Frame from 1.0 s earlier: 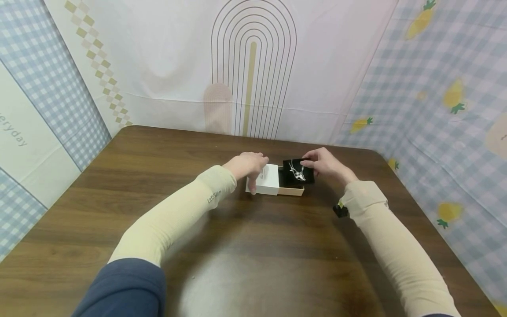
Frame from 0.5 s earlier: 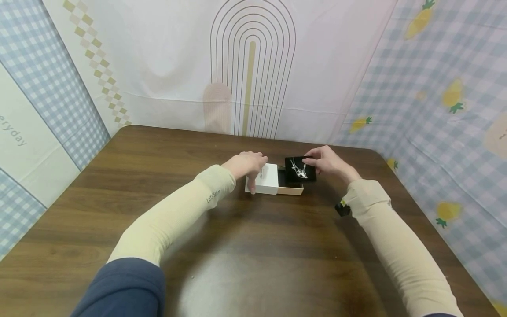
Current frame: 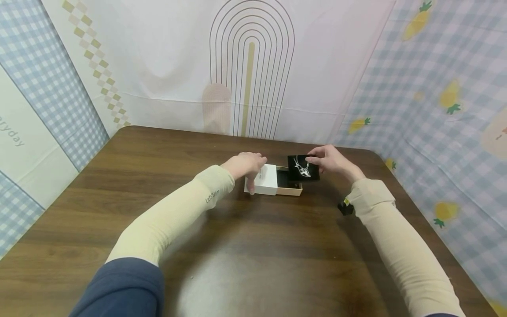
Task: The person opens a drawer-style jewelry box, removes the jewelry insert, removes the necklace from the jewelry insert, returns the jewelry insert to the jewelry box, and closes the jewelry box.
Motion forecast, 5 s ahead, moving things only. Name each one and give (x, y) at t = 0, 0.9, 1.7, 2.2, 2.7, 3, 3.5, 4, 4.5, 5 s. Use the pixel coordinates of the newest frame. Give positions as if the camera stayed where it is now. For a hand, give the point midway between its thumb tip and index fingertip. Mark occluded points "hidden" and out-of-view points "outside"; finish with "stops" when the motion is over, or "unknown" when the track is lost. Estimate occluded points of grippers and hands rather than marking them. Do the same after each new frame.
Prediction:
black jewelry insert pad: (303, 168) (310, 166) (315, 166) (314, 167) (316, 166) (317, 164) (316, 164) (316, 164) (318, 165) (320, 167)
silver necklace: (303, 169) (310, 167) (315, 168) (314, 168) (316, 167) (316, 165) (315, 164) (315, 165) (318, 166) (320, 168)
left hand: (260, 178) (260, 178) (260, 178) (281, 151) (298, 149) (301, 156) (304, 160) (306, 166) (308, 167) (310, 168)
right hand: (308, 158) (315, 157) (319, 157) (319, 159) (321, 157) (321, 156) (322, 155) (321, 155) (326, 150) (325, 149)

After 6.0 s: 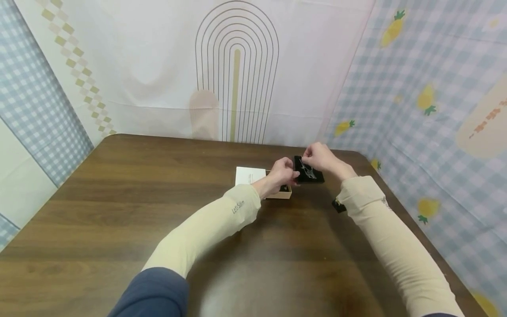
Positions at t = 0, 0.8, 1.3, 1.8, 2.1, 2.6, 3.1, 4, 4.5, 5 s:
right hand: (306, 160) (310, 158) (311, 158) (308, 159) (309, 158) (309, 153) (310, 152) (312, 149) (314, 147) (317, 146)

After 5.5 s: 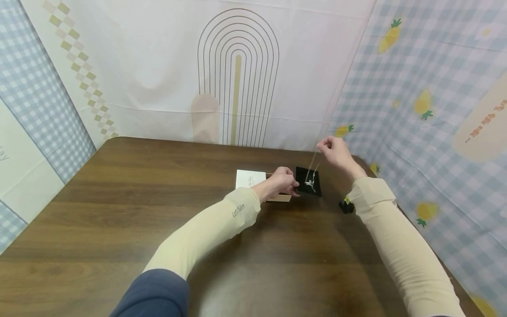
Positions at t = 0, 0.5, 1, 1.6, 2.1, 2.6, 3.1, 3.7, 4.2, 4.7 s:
silver necklace: (312, 173) (314, 169) (317, 166) (319, 165) (322, 157) (327, 155) (331, 156) (332, 163) (331, 167) (330, 172)
right hand: (321, 147) (327, 138) (331, 134) (336, 131) (339, 128) (341, 127) (343, 131) (347, 140) (346, 145) (343, 150)

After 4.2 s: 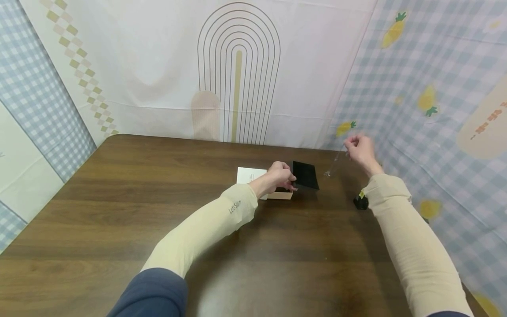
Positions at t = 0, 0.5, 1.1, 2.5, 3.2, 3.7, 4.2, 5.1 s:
silver necklace: (333, 165) (331, 169) (331, 171) stops
right hand: (348, 142) (345, 148) (341, 155) (339, 164) (336, 167) (337, 168) (334, 170) (334, 171)

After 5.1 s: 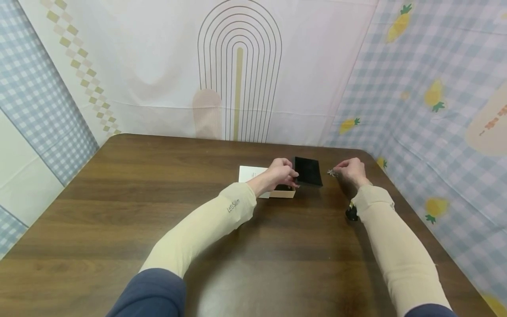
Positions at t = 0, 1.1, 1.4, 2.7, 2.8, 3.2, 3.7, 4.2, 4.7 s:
black jewelry insert pad: (308, 172) (307, 163) (304, 161) (309, 163) (309, 163) (307, 165) (304, 167) (302, 169) (298, 171)
left hand: (298, 172) (297, 165) (295, 163) (266, 183) stops
right hand: (337, 170) (325, 155) (318, 157) (320, 162) (320, 162) (319, 164) (315, 165) (313, 167) (309, 167)

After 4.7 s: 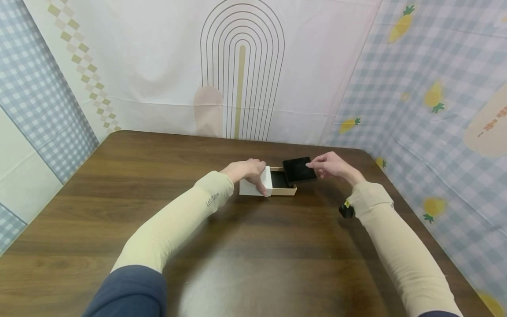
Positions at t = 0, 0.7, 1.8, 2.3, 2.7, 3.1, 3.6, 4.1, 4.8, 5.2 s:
black jewelry insert pad: (299, 170) (295, 173) (288, 175) (285, 176) (284, 176) stops
right hand: (310, 166) (306, 170) (301, 172) (298, 174) (297, 174) (295, 174) (293, 173) (292, 174) stops

